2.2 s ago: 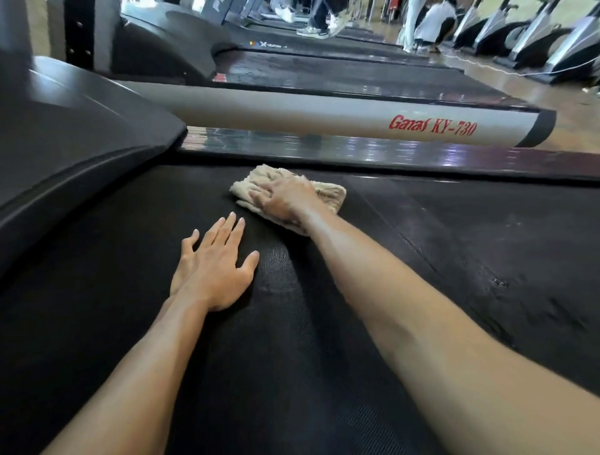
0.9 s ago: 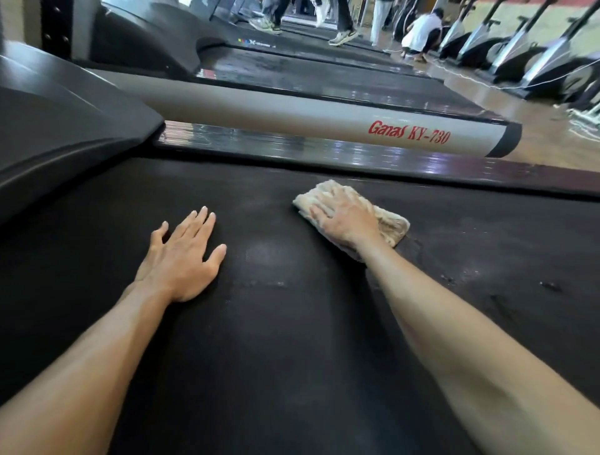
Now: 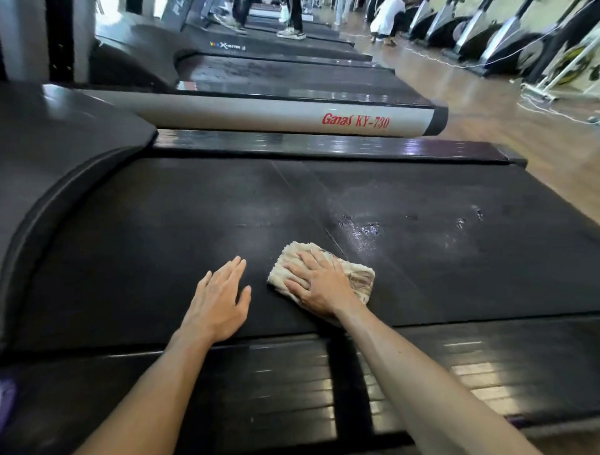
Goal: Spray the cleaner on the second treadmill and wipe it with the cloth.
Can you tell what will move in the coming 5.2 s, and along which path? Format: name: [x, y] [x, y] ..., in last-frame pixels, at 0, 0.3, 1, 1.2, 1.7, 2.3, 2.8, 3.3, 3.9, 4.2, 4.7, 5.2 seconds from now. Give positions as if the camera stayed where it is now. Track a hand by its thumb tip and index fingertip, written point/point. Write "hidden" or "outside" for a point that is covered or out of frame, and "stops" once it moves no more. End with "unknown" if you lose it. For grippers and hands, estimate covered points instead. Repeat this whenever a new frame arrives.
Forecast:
folded beige cleaning cloth: [321, 281] [325, 288] [337, 278] [351, 284] [357, 269] [358, 282] [362, 286] [359, 269] [367, 272] [378, 275] [378, 265] [374, 266]
left hand: [246, 283]/[240, 254] [264, 283]/[259, 252] [273, 275]/[265, 249] [280, 280]/[271, 252] [289, 273]/[283, 246] [288, 275]/[282, 248] [291, 275]/[283, 249] [363, 258]/[360, 252] [394, 276]/[374, 248] [403, 268]/[387, 246] [402, 262]/[396, 240] [398, 265]/[390, 240]
right hand: [288, 280]/[286, 262] [293, 288]/[286, 268] [307, 278]/[301, 257] [321, 284]/[316, 263] [327, 263]/[326, 246] [331, 284]/[325, 265] [335, 289]/[327, 268] [381, 239]/[374, 228] [423, 265]/[425, 246] stops

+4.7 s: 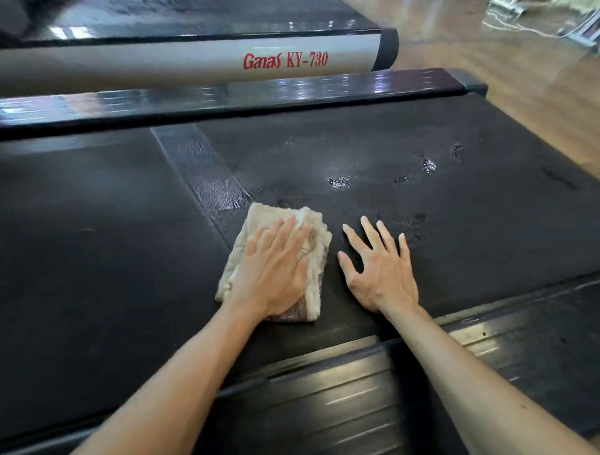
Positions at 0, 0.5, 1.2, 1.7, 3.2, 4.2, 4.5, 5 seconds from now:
folded beige cleaning cloth: [277, 264] [272, 266] [271, 225] [271, 216] [238, 169] [196, 146] [250, 143] [261, 145]
left hand: [305, 257]/[304, 222] [302, 262]/[296, 223] [294, 220]/[289, 190] [297, 211]/[295, 181] [263, 161]/[260, 137] [225, 134]/[215, 120] [273, 135]/[266, 128] [282, 139]/[281, 118]
right hand: [344, 251]/[348, 222] [343, 250]/[347, 222] [344, 253]/[346, 223] [343, 251]/[345, 223] [322, 194]/[324, 172] stops

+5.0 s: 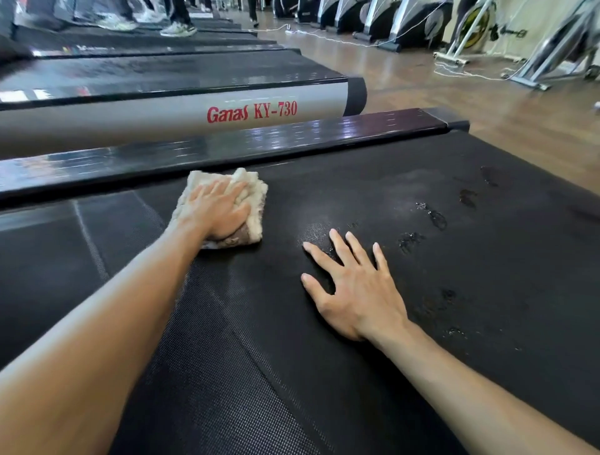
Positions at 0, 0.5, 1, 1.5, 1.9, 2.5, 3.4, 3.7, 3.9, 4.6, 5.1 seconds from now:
folded beige cleaning cloth: [220, 209] [279, 248] [356, 282] [355, 273] [372, 295] [413, 364] [441, 410] [414, 334] [451, 408] [418, 276] [405, 258]
left hand: [247, 199]/[245, 173] [315, 239]/[313, 210] [307, 247]/[316, 227] [274, 284]/[260, 245] [267, 338]/[244, 290] [278, 374]/[250, 312] [268, 364]/[251, 310] [270, 364]/[252, 309] [268, 362]/[250, 309] [263, 298]/[241, 255] [263, 297]/[243, 254]
right hand: [307, 273]/[309, 236] [342, 239]/[342, 204] [353, 206]/[348, 189] [309, 253]/[309, 224] [322, 282]/[318, 255] [352, 357]/[343, 299] [375, 420]/[343, 350] [358, 326]/[343, 286] [385, 419]/[351, 351] [373, 263]/[362, 250] [365, 246]/[354, 233]

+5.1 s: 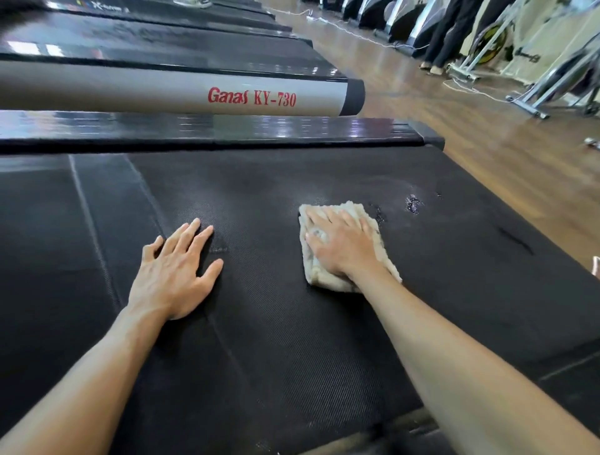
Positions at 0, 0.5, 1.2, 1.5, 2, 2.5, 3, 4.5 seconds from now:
folded beige cleaning cloth: [345, 247] [341, 246] [296, 237] [325, 218] [310, 201] [291, 182] [279, 172] [320, 204]
left hand: [217, 258]/[209, 223] [217, 257]/[208, 223] [223, 239]/[213, 205] [201, 212]/[183, 183] [202, 210]/[191, 179] [208, 205]/[197, 174] [210, 202]/[194, 170] [227, 208]/[199, 183]
right hand: [312, 232]/[308, 221] [312, 233]/[307, 229] [265, 228]/[258, 217] [296, 202]/[294, 188] [283, 187]/[282, 185] [265, 170]/[264, 164] [258, 162]/[259, 168] [296, 192]/[295, 186]

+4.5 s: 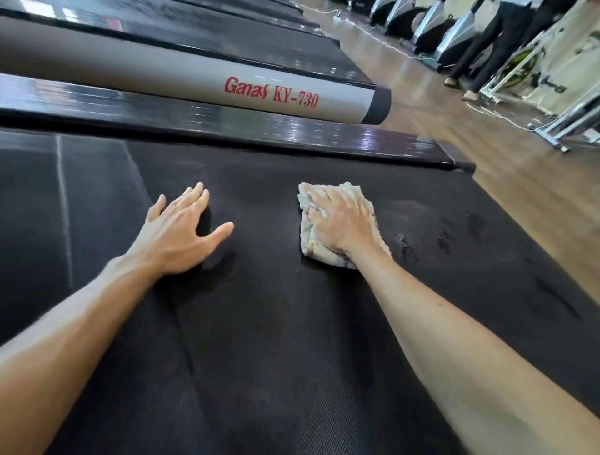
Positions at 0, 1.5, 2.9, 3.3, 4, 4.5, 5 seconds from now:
folded beige cleaning cloth: [339, 226] [515, 393] [473, 387] [427, 301] [438, 325] [417, 295] [402, 276]
left hand: [234, 224]/[204, 188] [379, 364]/[353, 305] [372, 363]/[343, 299] [376, 360]/[348, 295] [376, 356]/[352, 293] stops
right hand: [314, 209]/[312, 201] [477, 370]/[459, 331] [438, 378]/[407, 339] [401, 289]/[386, 275] [407, 315]/[386, 291] [392, 288]/[368, 277] [378, 268]/[358, 264]

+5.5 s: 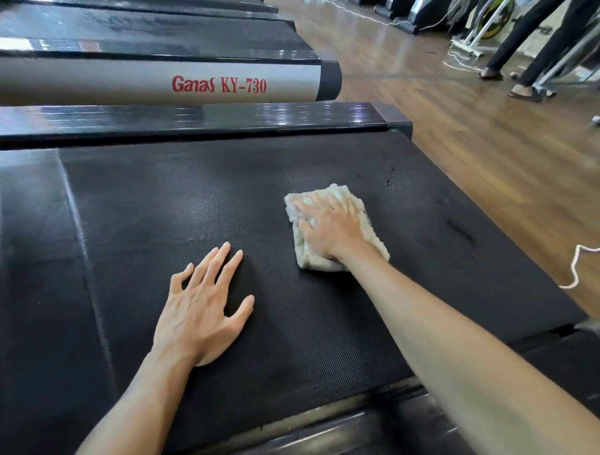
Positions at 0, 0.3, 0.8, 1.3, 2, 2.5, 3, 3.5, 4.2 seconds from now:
folded beige cleaning cloth: [333, 229] [356, 259] [339, 267] [333, 240] [313, 180] [316, 174] [308, 165] [311, 168] [277, 158]
left hand: [249, 294]/[239, 248] [249, 294]/[239, 248] [249, 293]/[240, 248] [229, 221]/[221, 193] [224, 205]/[215, 175] stops
right hand: [303, 222]/[294, 216] [322, 248]/[311, 231] [304, 258]/[292, 238] [303, 230]/[290, 214] [287, 166]/[282, 155] [291, 162]/[287, 156] [283, 155]/[280, 149] [291, 157]/[286, 149] [253, 149]/[255, 151]

